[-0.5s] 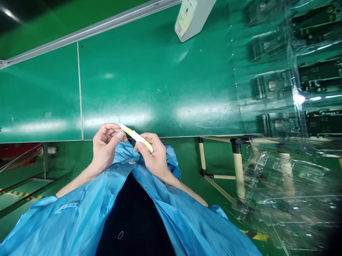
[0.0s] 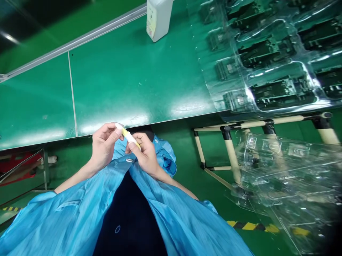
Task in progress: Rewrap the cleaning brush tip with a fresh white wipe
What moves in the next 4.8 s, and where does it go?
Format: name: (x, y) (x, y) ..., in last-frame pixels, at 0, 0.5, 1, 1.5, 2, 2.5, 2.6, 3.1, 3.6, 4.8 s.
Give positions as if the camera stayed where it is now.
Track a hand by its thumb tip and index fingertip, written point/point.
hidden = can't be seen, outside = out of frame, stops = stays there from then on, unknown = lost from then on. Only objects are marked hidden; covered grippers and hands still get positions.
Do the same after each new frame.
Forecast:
brush wrapped in white wipe: (129, 137) (130, 131) (131, 128) (121, 84) (126, 82) (119, 78) (119, 78) (119, 75) (121, 75) (129, 79)
left hand: (123, 128)/(120, 126) (129, 123)/(127, 121) (134, 114)/(133, 111) (117, 65)/(114, 69) (117, 61)/(117, 67) (104, 53)/(105, 58) (104, 54)/(104, 58) (105, 56)/(105, 55) (106, 56)/(106, 56) (119, 68)/(116, 62)
right hand: (129, 141)/(130, 139) (138, 141)/(131, 137) (138, 130)/(135, 133) (123, 60)/(124, 64) (116, 53)/(118, 68) (111, 62)/(113, 65) (110, 69)/(113, 66) (115, 72)/(117, 73) (116, 72)/(118, 74) (127, 76)/(130, 80)

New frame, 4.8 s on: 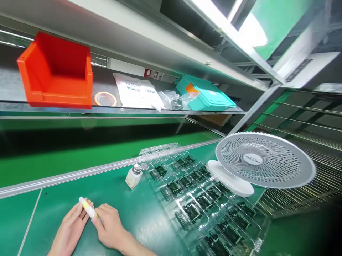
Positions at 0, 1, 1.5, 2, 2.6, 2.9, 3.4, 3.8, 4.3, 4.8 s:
brush wrapped in white wipe: (89, 209) (91, 196) (86, 193) (86, 193) (85, 194) (85, 194) (87, 194) (86, 202) (81, 195) (85, 196)
left hand: (85, 204)/(84, 198) (87, 191)/(88, 190) (78, 191)/(86, 187) (78, 191)/(85, 187) (77, 191)/(85, 187) (76, 192)/(86, 188) (87, 199)/(89, 195) (86, 203)/(84, 200) unknown
right hand: (93, 217)/(95, 223) (94, 205)/(91, 209) (86, 203)/(88, 202) (87, 203)/(89, 201) (85, 205)/(88, 201) (85, 203)/(87, 202) (88, 206)/(85, 212) (84, 215)/(82, 218) (85, 205)/(85, 204) (86, 203)/(86, 208)

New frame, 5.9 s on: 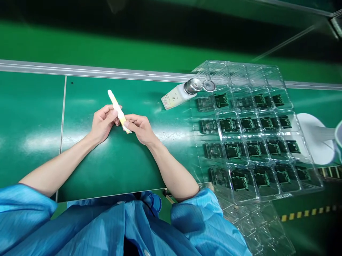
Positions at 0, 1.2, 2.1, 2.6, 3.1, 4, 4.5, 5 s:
brush wrapped in white wipe: (119, 112) (112, 113) (113, 113) (115, 116) (115, 114) (107, 179) (118, 192) (107, 186)
strip of yellow tape: (123, 122) (118, 123) (119, 122) (119, 126) (120, 124) (113, 194) (122, 207) (111, 197)
left hand: (119, 109)/(120, 109) (115, 105)/(115, 113) (122, 111)/(115, 114) (121, 111)/(114, 118) (123, 112)/(115, 117) (121, 182)/(106, 181) (127, 189)/(122, 182) (116, 194)/(113, 188)
right hand: (122, 122)/(119, 122) (121, 120)/(119, 123) (120, 121)/(120, 129) (121, 123)/(121, 128) (116, 125)/(118, 127) (116, 195)/(109, 194) (120, 207)/(115, 209) (115, 193)/(108, 197)

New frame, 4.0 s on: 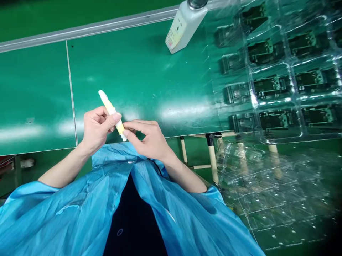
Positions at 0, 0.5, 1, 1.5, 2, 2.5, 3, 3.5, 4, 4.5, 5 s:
brush wrapped in white wipe: (113, 115) (124, 126) (115, 126) (108, 124) (105, 125) (114, 117) (108, 114) (102, 115) (99, 102) (113, 105) (101, 69)
strip of yellow tape: (120, 128) (129, 138) (121, 136) (117, 136) (117, 133) (146, 118) (139, 122) (146, 124) (134, 116) (115, 121) (80, 219)
left hand: (123, 112)/(113, 120) (129, 118)/(128, 121) (122, 127)/(120, 126) (113, 122)/(113, 123) (102, 115)/(107, 118) (106, 107)/(109, 113) (108, 104)/(109, 111) (96, 99)/(104, 113) (96, 83)/(101, 101) (111, 70)/(114, 90) (93, 54)/(89, 59)
right hand: (123, 130)/(118, 131) (128, 139)/(124, 142) (125, 135)/(120, 140) (121, 136)/(118, 140) (118, 140)/(121, 143) (158, 115)/(162, 120) (148, 127)/(153, 137) (170, 117)/(178, 127) (160, 123)/(163, 98) (112, 125)/(118, 133) (106, 168)/(116, 165)

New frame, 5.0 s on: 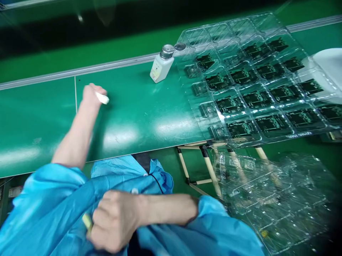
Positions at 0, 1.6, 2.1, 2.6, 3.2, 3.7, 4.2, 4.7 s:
brush wrapped in white wipe: (102, 97) (103, 120) (91, 123) (79, 142) (24, 190) (15, 215) (71, 164) (70, 136)
strip of yellow tape: (88, 223) (120, 136) (114, 136) (90, 157) (47, 195) (57, 197) (106, 152) (135, 131)
left hand: (96, 87)/(94, 92) (99, 103)/(103, 111) (100, 121)/(100, 123) (76, 132)/(90, 137) (22, 181)/(31, 179) (24, 197)/(37, 193) (93, 145)/(87, 150) (88, 125)/(87, 135)
right hand: (110, 173)/(116, 176) (112, 127)/(109, 133) (107, 130)/(106, 137) (95, 141)/(94, 142) (43, 196)/(43, 194) (49, 199)/(48, 198) (99, 145)/(99, 152) (131, 128)/(127, 129)

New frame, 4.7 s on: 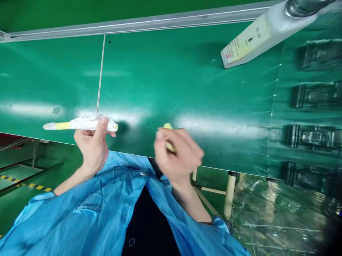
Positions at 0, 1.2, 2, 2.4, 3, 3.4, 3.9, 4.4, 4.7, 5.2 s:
brush wrapped in white wipe: (83, 124) (78, 127) (93, 143) (94, 137) (91, 140) (110, 115) (134, 123) (134, 123) (136, 131) (134, 140)
strip of yellow tape: (169, 138) (180, 139) (141, 142) (148, 145) (137, 141) (158, 126) (160, 120) (157, 104) (160, 108) (160, 108)
left hand: (107, 114)/(105, 126) (105, 117)/(97, 125) (127, 131)/(110, 134) (126, 131)/(109, 132) (125, 128)/(113, 131) (132, 120)/(126, 123) (142, 131)/(137, 135) (141, 133)/(137, 135) (138, 137)/(135, 145) (140, 136)/(129, 138)
right hand: (164, 131)/(158, 130) (174, 129)/(166, 130) (135, 135)/(128, 139) (139, 137)/(134, 142) (131, 135)/(126, 138) (152, 124)/(145, 119) (168, 116)/(165, 105) (158, 114)/(154, 114) (141, 127)/(141, 133) (141, 132)/(145, 141)

